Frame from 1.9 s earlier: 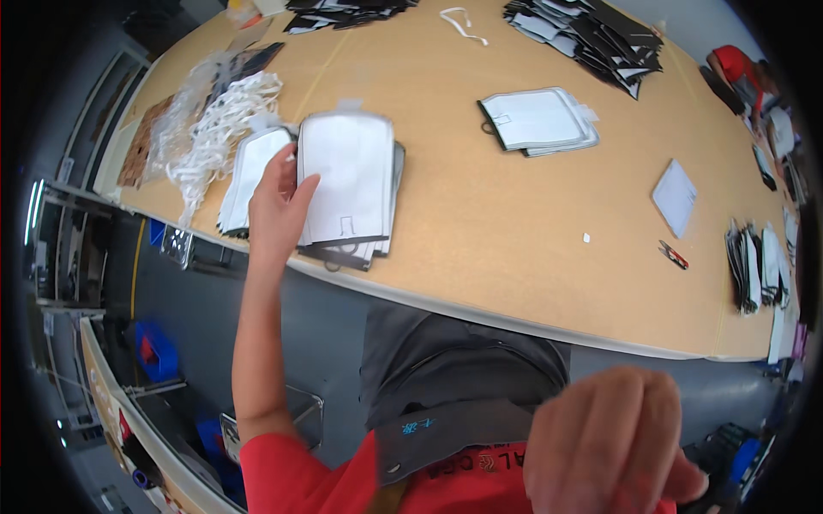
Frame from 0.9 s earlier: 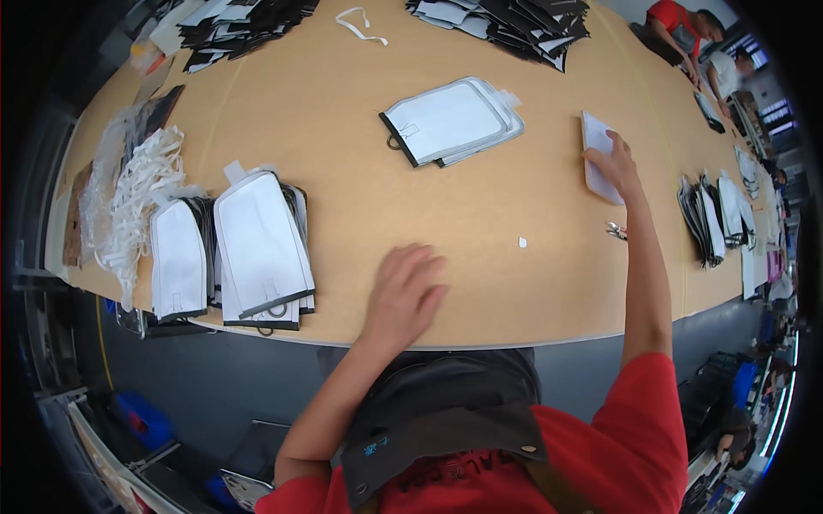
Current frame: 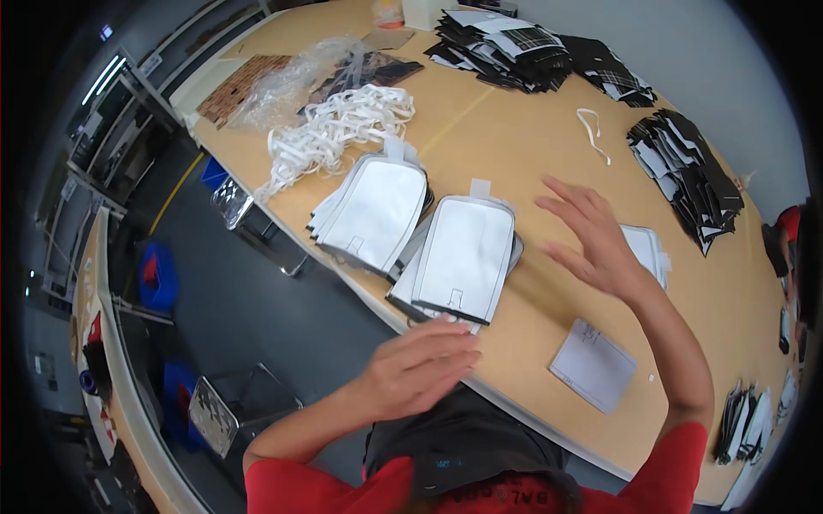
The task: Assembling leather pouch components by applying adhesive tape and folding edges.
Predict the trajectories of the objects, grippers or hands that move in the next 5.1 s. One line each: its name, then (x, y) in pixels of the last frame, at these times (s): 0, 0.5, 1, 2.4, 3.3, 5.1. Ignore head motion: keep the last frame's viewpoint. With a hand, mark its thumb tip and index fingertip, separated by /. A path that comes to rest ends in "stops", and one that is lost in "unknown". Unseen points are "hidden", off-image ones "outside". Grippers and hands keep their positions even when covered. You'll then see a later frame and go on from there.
white tape strip: hidden hidden (523, 106) (541, 213) stops
white tape strip: hidden hidden hidden (414, 90) hidden (575, 412)
left hand: (462, 366)/(473, 352) (366, 132)/(362, 106) (403, 131)/(415, 113) (383, 128)/(389, 105) (419, 92)/(433, 57) (574, 382)/(578, 375)
right hand: (545, 250)/(545, 204) (409, 110)/(412, 102) (603, 114)/(599, 121) (440, 81)/(435, 91) (706, 105)/(684, 91) unknown

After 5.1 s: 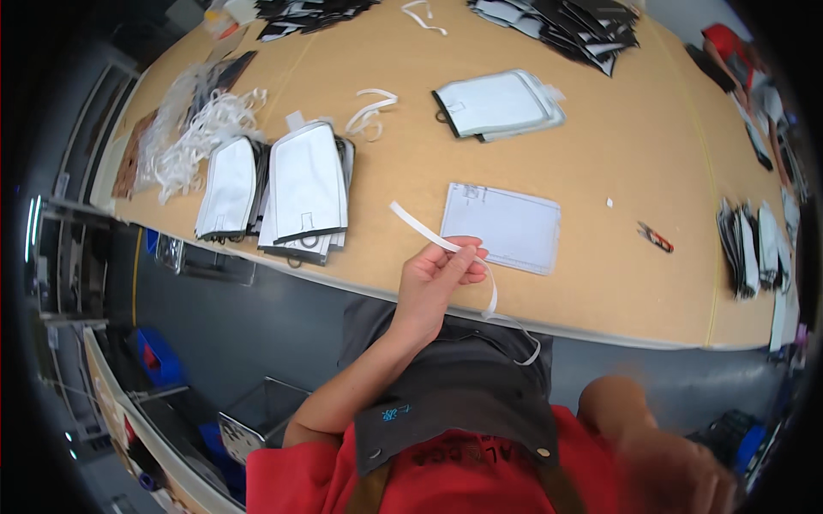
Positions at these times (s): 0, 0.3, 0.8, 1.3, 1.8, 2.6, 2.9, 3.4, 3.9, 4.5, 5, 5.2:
white rectangular pattern template: (502, 227) (502, 227) (509, 234) (494, 245) stops
white tape strip: (490, 283) (503, 292) (670, 279) (609, 216) (589, 217) (573, 206) (573, 205) (572, 205) (582, 213) (519, 214) (546, 215) (559, 218)
left hand: (465, 249)/(474, 242) (500, 279)/(508, 270) (490, 250)/(483, 195) (450, 428)/(454, 409) (451, 259)/(452, 219) (454, 268)/(453, 228) unknown

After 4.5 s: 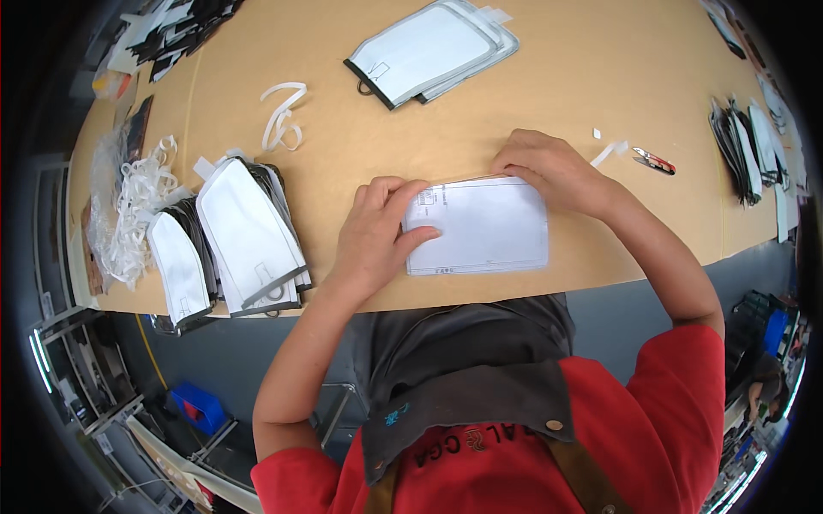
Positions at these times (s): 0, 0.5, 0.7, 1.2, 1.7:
white tape strip: (495, 177) (526, 169) (544, 169) (509, 172) (464, 173)
left hand: (431, 234)/(425, 186) (438, 278)/(421, 184) stops
right hand: (512, 174)/(504, 174) (553, 167)/(548, 162) (599, 168)/(594, 162) (545, 184)/(541, 171) (471, 196)/(467, 176)

